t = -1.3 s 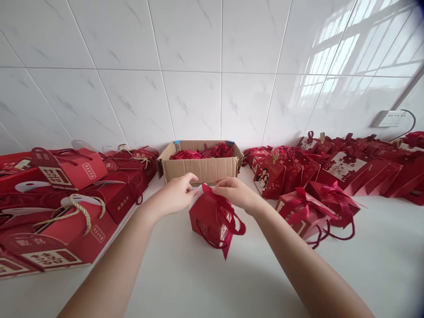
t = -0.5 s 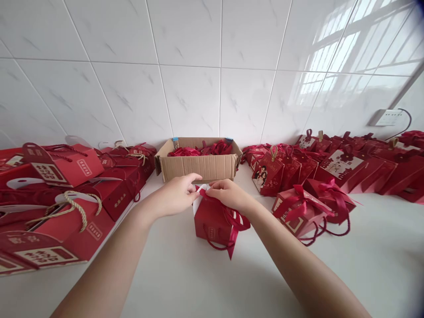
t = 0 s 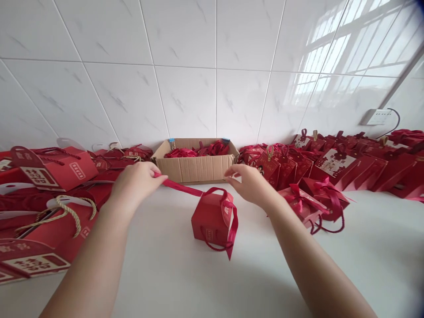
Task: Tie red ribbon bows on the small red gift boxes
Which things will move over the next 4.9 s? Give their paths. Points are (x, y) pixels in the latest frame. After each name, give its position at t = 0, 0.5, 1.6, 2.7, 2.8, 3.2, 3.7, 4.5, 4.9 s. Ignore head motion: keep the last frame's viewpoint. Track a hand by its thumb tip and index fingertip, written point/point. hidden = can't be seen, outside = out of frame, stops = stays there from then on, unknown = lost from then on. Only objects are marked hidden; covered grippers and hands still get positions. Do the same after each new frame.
small red gift box with cord handles: (213, 219) (212, 220) (212, 220) (207, 229) stops
red satin ribbon: (199, 193) (228, 210) (232, 200) (224, 202) (224, 199) (228, 178) (196, 169) (217, 152) (222, 167)
left hand: (170, 177)/(162, 177) (201, 192)/(200, 189) (203, 194)/(193, 198) (188, 193)/(178, 199) (187, 181)/(190, 188) (185, 144)/(204, 155) (189, 160)/(201, 144) (210, 164)/(214, 158) (226, 174)/(219, 155)
right hand: (228, 180)/(224, 179) (228, 210)/(229, 207) (235, 201)/(235, 200) (248, 188)/(258, 201) (248, 172)/(250, 190) (255, 139)/(230, 155) (243, 153)/(232, 141) (236, 160)/(229, 150) (226, 171)/(223, 172)

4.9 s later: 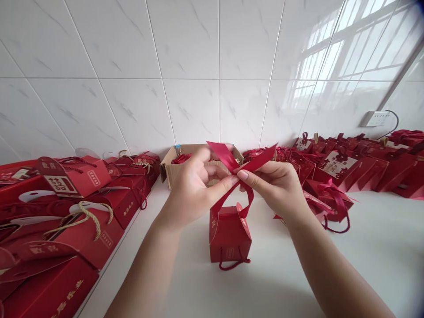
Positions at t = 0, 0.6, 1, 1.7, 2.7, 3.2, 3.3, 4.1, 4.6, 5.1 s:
small red gift box with cord handles: (229, 236) (229, 236) (229, 236) (229, 236) (234, 243) (234, 243) (234, 242) (233, 240) (236, 246) (234, 244)
red satin ribbon: (237, 170) (234, 186) (229, 174) (230, 220) (229, 218) (229, 219) (229, 220) (241, 222) (239, 216) (235, 215)
left hand: (240, 176)/(233, 160) (228, 181)/(229, 168) (227, 163)/(228, 162) (186, 222)/(194, 220) (226, 222)/(228, 215) (227, 222)/(223, 213) (226, 221)/(217, 213) (228, 224)/(212, 225) (237, 211)/(233, 209) (221, 209)/(215, 211)
right hand: (240, 174)/(237, 175) (244, 186)/(234, 189) (243, 178)/(234, 178) (288, 220)/(276, 215) (234, 233)/(228, 211) (234, 233)/(230, 211) (238, 226)/(237, 207) (250, 220)/(261, 228) (243, 216)/(234, 216) (234, 216)/(234, 222)

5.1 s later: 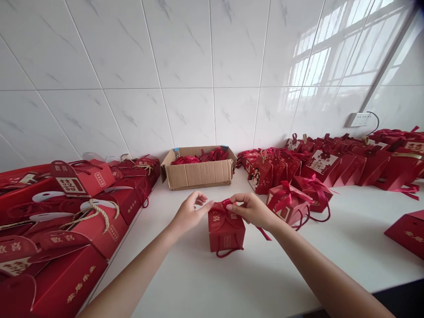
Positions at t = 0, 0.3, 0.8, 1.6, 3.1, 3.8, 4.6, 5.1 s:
small red gift box with cord handles: (226, 229) (226, 229) (226, 229) (225, 233) (232, 240) (225, 244) (223, 245) (221, 245)
red satin ribbon: (227, 206) (216, 212) (216, 208) (223, 203) (228, 212) (222, 213) (223, 223) (227, 231)
left hand: (215, 201)/(210, 204) (209, 205)/(199, 219) (214, 205)/(205, 208) (220, 208)/(217, 211) (223, 217)/(231, 215) (222, 224)/(222, 223) (217, 220)/(219, 219) (209, 222)/(217, 218)
right hand: (225, 206)/(226, 212) (224, 210)/(225, 217) (224, 209)/(221, 214) (223, 207)/(224, 204) (233, 215)/(231, 213) (225, 217)/(221, 220) (231, 212)/(234, 217) (229, 216)/(224, 217)

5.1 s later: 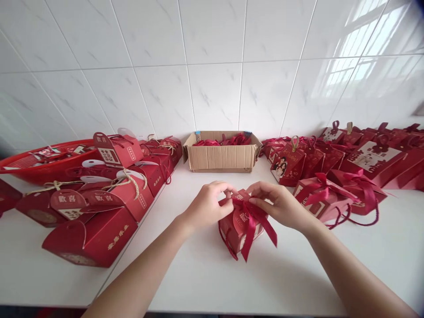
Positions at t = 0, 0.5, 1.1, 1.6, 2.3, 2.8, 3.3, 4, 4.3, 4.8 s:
red satin ribbon: (249, 212) (237, 206) (236, 217) (239, 215) (247, 212) (247, 209) stops
left hand: (230, 201)/(238, 198) (236, 202)/(235, 205) (239, 194)/(234, 201) (245, 203)/(234, 209) (247, 211)/(242, 209) (250, 202)/(233, 207) (250, 203)/(243, 203) stops
right hand: (252, 198)/(246, 198) (254, 201)/(233, 198) (253, 210)/(233, 217) unknown

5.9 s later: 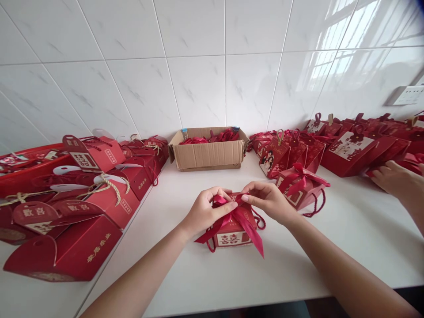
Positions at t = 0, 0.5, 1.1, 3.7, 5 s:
small red gift box with cord handles: (233, 223) (231, 222) (230, 222) (312, 174) (312, 174)
red satin ribbon: (237, 208) (236, 207) (235, 208) (330, 167) (330, 167)
small red gift box with round gold emblem: (66, 248) (66, 248) (66, 248) hidden (236, 198)
left hand: (237, 202)/(228, 206) (237, 204)/(228, 205) (235, 204)/(228, 198) unknown
right hand: (242, 198)/(243, 198) (246, 193)/(249, 196) (244, 210)/(237, 187) (234, 211)/(225, 207) (243, 144)/(227, 164)

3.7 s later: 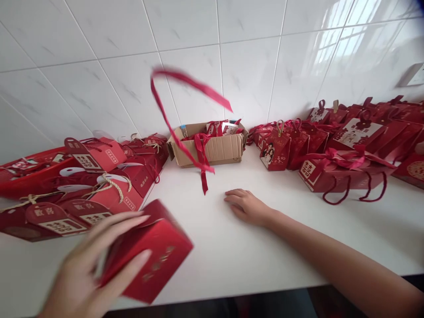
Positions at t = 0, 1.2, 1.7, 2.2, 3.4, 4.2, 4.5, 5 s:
small red gift box with round gold emblem: hidden (233, 193) (233, 193) (233, 193) (213, 198) (212, 196) (213, 195) (216, 195)
red satin ribbon: hidden (220, 150) (252, 134) (302, 182) (266, 193) (254, 199) (245, 197) (229, 174)
right hand: (233, 205)/(224, 201) (235, 138)/(221, 159) (302, 89)/(294, 91) (320, 101)/(319, 105) (230, 180)/(238, 188) (218, 162)/(212, 168) (224, 153)/(225, 159) (291, 103)/(291, 114)

